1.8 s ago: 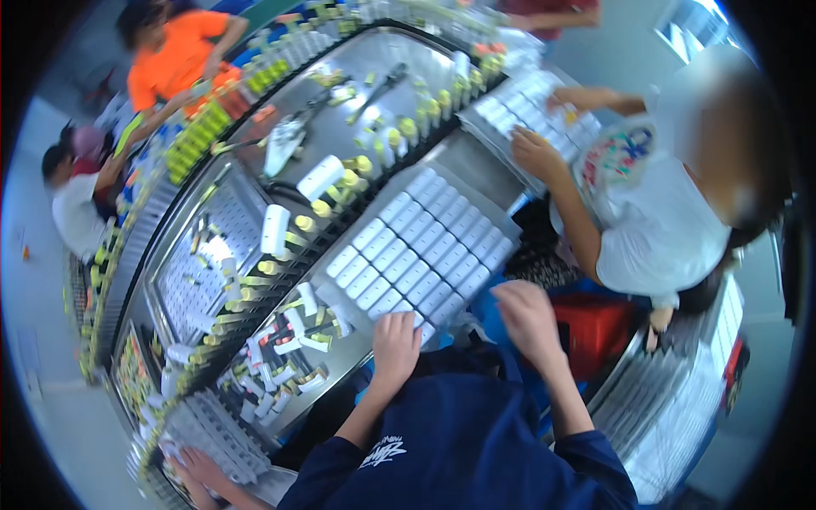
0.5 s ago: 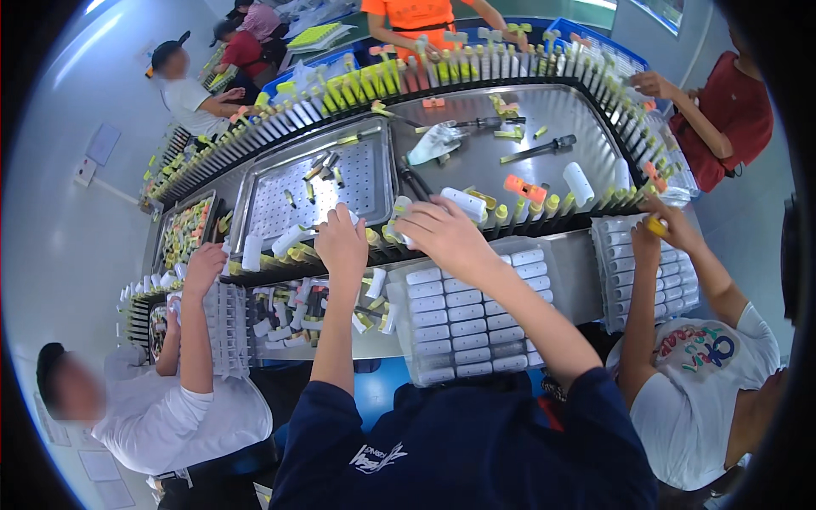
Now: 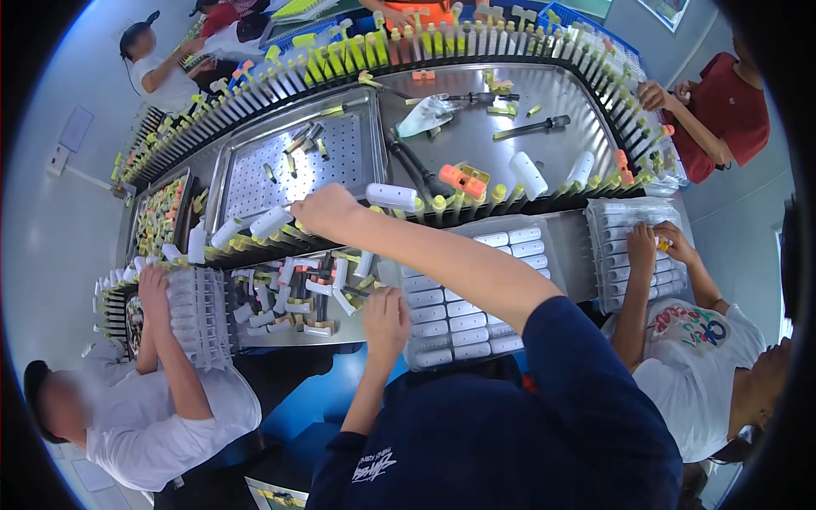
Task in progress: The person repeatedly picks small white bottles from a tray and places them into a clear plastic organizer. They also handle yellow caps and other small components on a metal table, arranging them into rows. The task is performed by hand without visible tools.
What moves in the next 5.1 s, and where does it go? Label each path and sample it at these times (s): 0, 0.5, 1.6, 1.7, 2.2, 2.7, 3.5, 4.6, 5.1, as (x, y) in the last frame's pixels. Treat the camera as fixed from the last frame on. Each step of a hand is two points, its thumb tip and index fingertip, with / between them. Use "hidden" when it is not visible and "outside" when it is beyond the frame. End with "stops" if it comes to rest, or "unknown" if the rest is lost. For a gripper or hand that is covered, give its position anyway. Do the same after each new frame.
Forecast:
white plastic shell: (297, 208) (258, 212) hidden hidden hidden hidden hidden hidden hidden
white plastic shell: (433, 358) hidden (424, 161) (409, 170) (342, 193) (274, 224) hidden hidden hidden
white plastic shell: (472, 351) hidden (463, 342) (464, 347) (422, 197) (319, 189) (283, 216) hidden hidden
white plastic shell: (430, 329) (430, 329) (430, 329) (430, 329) (430, 329) (402, 287) (348, 203) (267, 227) hidden
white plastic shell: (469, 337) (469, 337) (469, 337) (469, 337) (469, 337) (469, 337) (470, 334) (401, 186) (319, 208)
white plastic shell: (427, 314) (427, 314) (427, 314) (427, 314) (427, 314) (427, 314) (427, 314) (427, 309) (432, 280)
white plastic shell: (515, 318) (515, 318) (515, 318) (515, 318) (515, 318) (515, 318) (515, 318) hidden (504, 341)
left hand: (401, 302)/(398, 293) (433, 322)/(432, 299) (437, 172)/(420, 165) (417, 176)/(400, 168) (355, 207)/(327, 185) (448, 334)/(448, 322) (336, 182)/(328, 179) (429, 322)/(432, 305) (421, 294)/(419, 272)
right hand: (310, 228)/(305, 211) (266, 230)/(252, 207) (459, 340)/(453, 329) (461, 343)/(453, 331) (430, 182)/(428, 181) (329, 215)/(319, 182) (467, 356)/(457, 346) (393, 232)/(365, 204) (506, 353)/(501, 338)

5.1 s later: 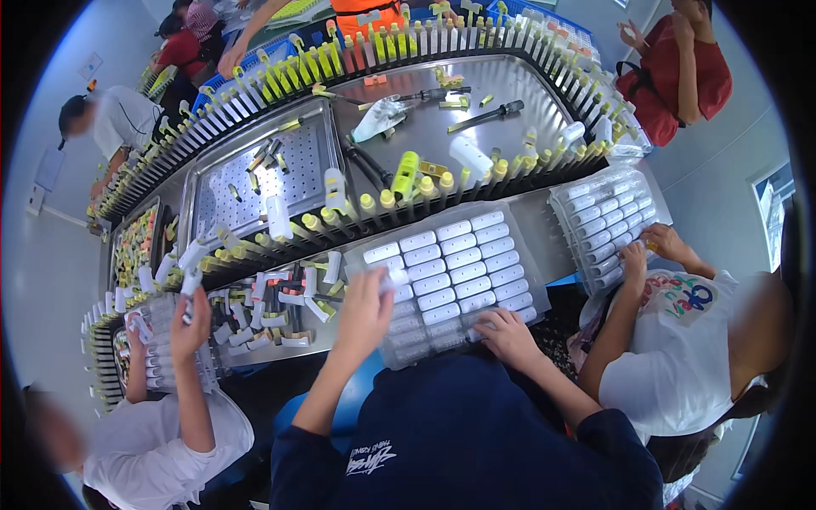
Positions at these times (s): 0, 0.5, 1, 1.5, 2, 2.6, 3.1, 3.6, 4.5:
white plastic shell: (393, 277) (343, 181) (264, 224) (264, 224) hidden hidden hidden hidden hidden
white plastic shell: (479, 331) (481, 297) (383, 189) (317, 205) (317, 205) hidden hidden hidden hidden
white plastic shell: hidden hidden hidden hidden (437, 243) (371, 181) (289, 208) (289, 208) hidden
white plastic shell: (519, 319) (519, 319) (519, 319) (516, 317) (514, 316) (461, 189) (336, 198) (286, 214) hidden
white plastic shell: hidden hidden hidden hidden hidden (396, 297) (396, 297) (394, 280) (365, 176)
left hand: (387, 292)/(383, 271) (349, 190)/(330, 175) (376, 306)/(368, 284) (447, 314)/(450, 301) (435, 262)/(431, 237) (377, 195)/(364, 167) (382, 286)/(378, 268) (394, 286)/(393, 273) (365, 187)/(355, 164)
right hand: (485, 344)/(477, 330) (479, 303)/(480, 289) (396, 193)/(380, 178) (378, 277)/(357, 254) (517, 326)/(509, 314) (482, 195)/(462, 177) (346, 214)/(329, 191) (440, 316)/(431, 308) (443, 297)/(433, 278)

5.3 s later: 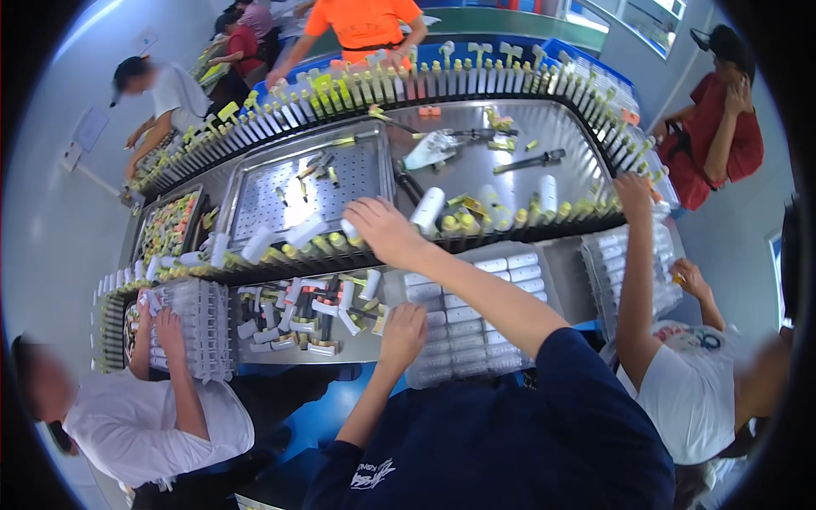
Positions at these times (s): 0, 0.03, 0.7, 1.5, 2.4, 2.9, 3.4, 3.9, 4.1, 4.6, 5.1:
white plastic shell: (423, 292) (423, 292) (383, 218) (284, 236) hidden hidden hidden hidden hidden hidden hidden
white plastic shell: hidden hidden (504, 318) (493, 261) (394, 215) (348, 228) hidden hidden hidden hidden hidden
white plastic shell: hidden hidden (428, 286) (428, 286) (426, 288) (454, 265) (475, 189) (408, 205) (371, 221) hidden hidden
white plastic shell: hidden hidden (464, 313) (464, 313) (464, 313) (464, 313) (456, 310) (534, 235) (531, 200) (411, 213) (357, 218)
left hand: (422, 322)/(422, 308) (425, 323)/(427, 310) (382, 231)/(384, 206) (327, 243)/(312, 225) (429, 294)/(431, 280) (455, 276)/(448, 251) (481, 195)/(468, 188) (421, 214)/(403, 189) (417, 275)/(409, 254) (418, 292)/(416, 276) (432, 279)/(426, 262)
right hand: (364, 236)/(347, 213) (360, 237)/(343, 213) (502, 334)/(493, 322) (499, 273)/(503, 255) (399, 227)/(389, 205) (473, 329)/(467, 309) (457, 315)/(452, 305) (535, 237)/(547, 216) (528, 209)/(526, 185) (410, 228)/(404, 203) (498, 345)/(494, 332)

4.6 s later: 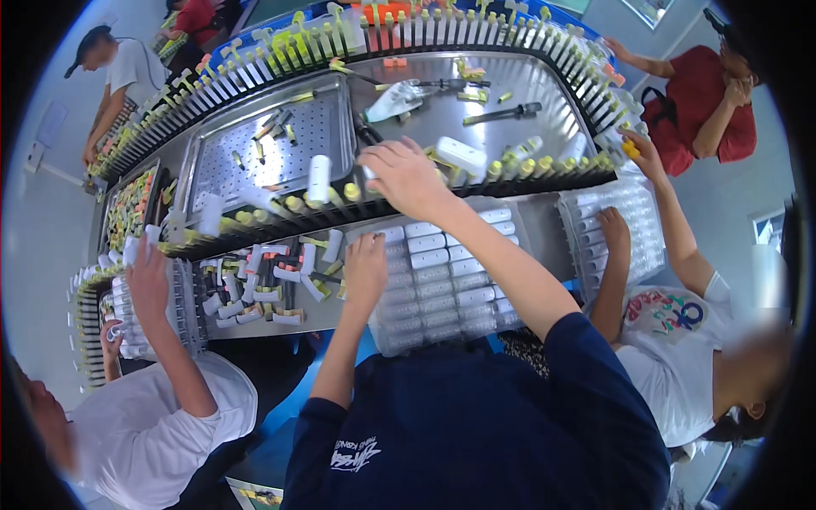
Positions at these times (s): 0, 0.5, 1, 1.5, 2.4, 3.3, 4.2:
white plastic shell: (371, 170) (313, 178) hidden hidden hidden hidden hidden
white plastic shell: (386, 236) (400, 230) (345, 168) (307, 168) hidden hidden hidden
white plastic shell: (476, 297) (475, 296) (469, 286) (481, 250) (357, 176) hidden hidden
white plastic shell: hidden (430, 258) (430, 258) (430, 258) (430, 258) (426, 255) (262, 194)
white plastic shell: hidden (469, 265) (469, 265) (469, 265) (469, 265) (467, 265) (480, 197)
left hand: (383, 253)/(380, 235) (396, 239)/(389, 221) (358, 160)/(340, 158) (319, 168)/(300, 160) (425, 275)/(428, 258) (424, 266)/(428, 253) (283, 207)/(250, 184)
right hand: (369, 186)/(361, 160) (469, 309)/(465, 295) (478, 297)/(478, 280) (486, 251)/(488, 236) (359, 193)/(348, 165) (470, 274)/(465, 259) (476, 207)/(486, 186)

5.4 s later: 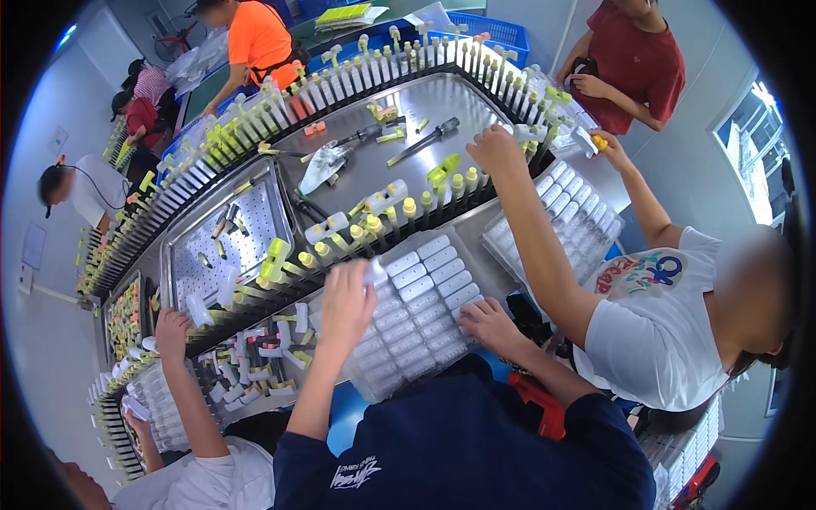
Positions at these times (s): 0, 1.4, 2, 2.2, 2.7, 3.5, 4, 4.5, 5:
white plastic shell: (468, 307) (344, 217) (271, 277) (271, 277) hidden hidden hidden hidden hidden
white plastic shell: (371, 283) (371, 283) (375, 279) (377, 280) (357, 230) (304, 256) (233, 280) hidden hidden
white plastic shell: (462, 295) (462, 295) (462, 295) (465, 311) (464, 301) (442, 230) (330, 227) (286, 264) hidden
left hand: (368, 288)/(365, 265) (377, 344)/(368, 328) (378, 287)/(372, 275) (382, 288)/(374, 272) (377, 248)/(362, 218) (310, 262)/(305, 241) (266, 279)/(247, 270) (425, 297)/(426, 286) (403, 297)/(400, 274)
right hand: (469, 332)/(462, 321) (372, 214)/(373, 194) (456, 321)/(450, 309) (462, 324)/(457, 313) (469, 326)/(462, 309) (448, 216)/(450, 206) (331, 233)/(331, 211) (404, 316)/(388, 293) (461, 311)/(454, 298)

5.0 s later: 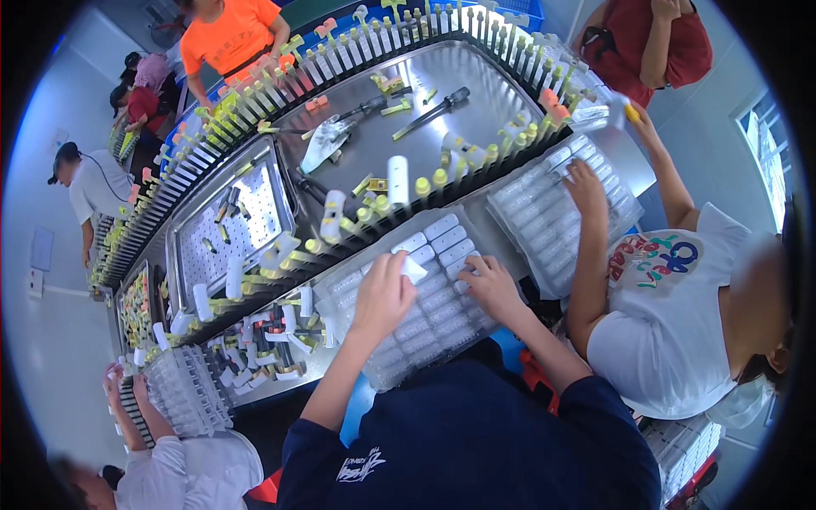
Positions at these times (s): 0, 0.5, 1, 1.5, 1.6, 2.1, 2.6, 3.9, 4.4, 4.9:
white plastic shell: (412, 269) (386, 185) (343, 219) (261, 274) (261, 274) hidden hidden hidden hidden hidden
white plastic shell: (463, 265) (481, 256) (378, 202) (311, 239) (311, 239) hidden hidden hidden hidden hidden
white plastic shell: (415, 259) (415, 259) (415, 259) (415, 248) (415, 246) (420, 248) (363, 191) hidden hidden hidden
white plastic shell: (408, 244) (408, 244) (408, 244) (408, 244) (408, 244) (408, 244) (408, 244) (359, 229) (310, 211) (252, 269)
white plastic shell: (456, 251) (456, 251) (456, 251) (456, 251) (456, 251) (456, 251) (456, 251) (455, 257) (453, 254) (422, 160)
left hand: (407, 278)/(403, 253) (391, 178)/(374, 176) (357, 224)/(338, 216) (412, 263)/(404, 246) (423, 257)/(415, 239) (423, 258)/(405, 232) (375, 195)/(356, 195) (350, 234)/(346, 229) (322, 212)/(305, 214) (294, 272)/(276, 261)
right hand: (471, 292)/(463, 278) (479, 264)/(482, 245) (389, 211)/(375, 188) (365, 281)/(349, 255) (426, 278)/(419, 259) (453, 285)/(446, 268) (461, 271)/(463, 252) (462, 265)/(459, 249) (455, 263)/(452, 248) (436, 169)/(421, 148)

